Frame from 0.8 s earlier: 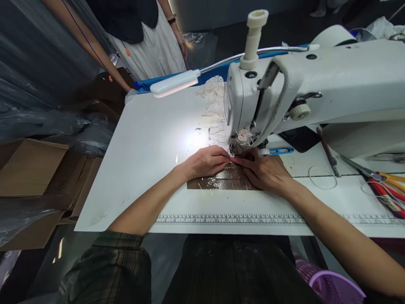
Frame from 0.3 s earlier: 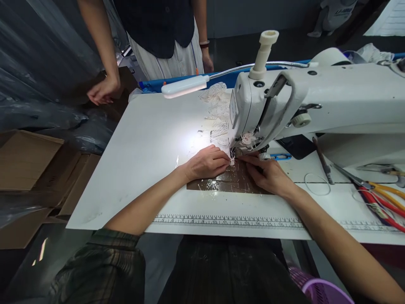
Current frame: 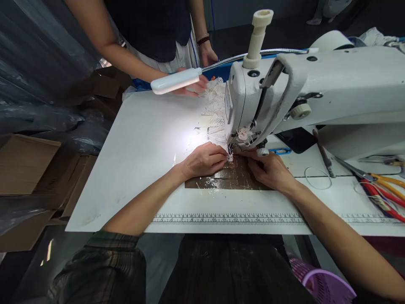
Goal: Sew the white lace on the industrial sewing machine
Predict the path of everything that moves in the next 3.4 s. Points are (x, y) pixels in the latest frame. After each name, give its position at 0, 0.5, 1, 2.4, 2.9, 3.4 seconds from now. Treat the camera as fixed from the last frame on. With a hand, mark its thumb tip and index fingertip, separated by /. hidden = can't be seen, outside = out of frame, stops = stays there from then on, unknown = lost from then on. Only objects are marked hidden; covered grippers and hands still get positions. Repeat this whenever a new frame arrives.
right hand: (251, 160)/(238, 154) (242, 166)/(231, 160) (242, 166)/(231, 159) (237, 165)/(230, 157) (242, 164)/(234, 155) (246, 155)/(245, 153)

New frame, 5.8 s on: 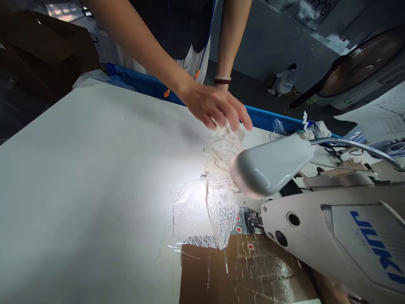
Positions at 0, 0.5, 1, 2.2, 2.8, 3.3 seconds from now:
white lace fabric: (215, 186) (215, 186) (215, 186) hidden (219, 192) (219, 197)
blue-handled thread snips: hidden hidden hidden outside (256, 248) (268, 260)

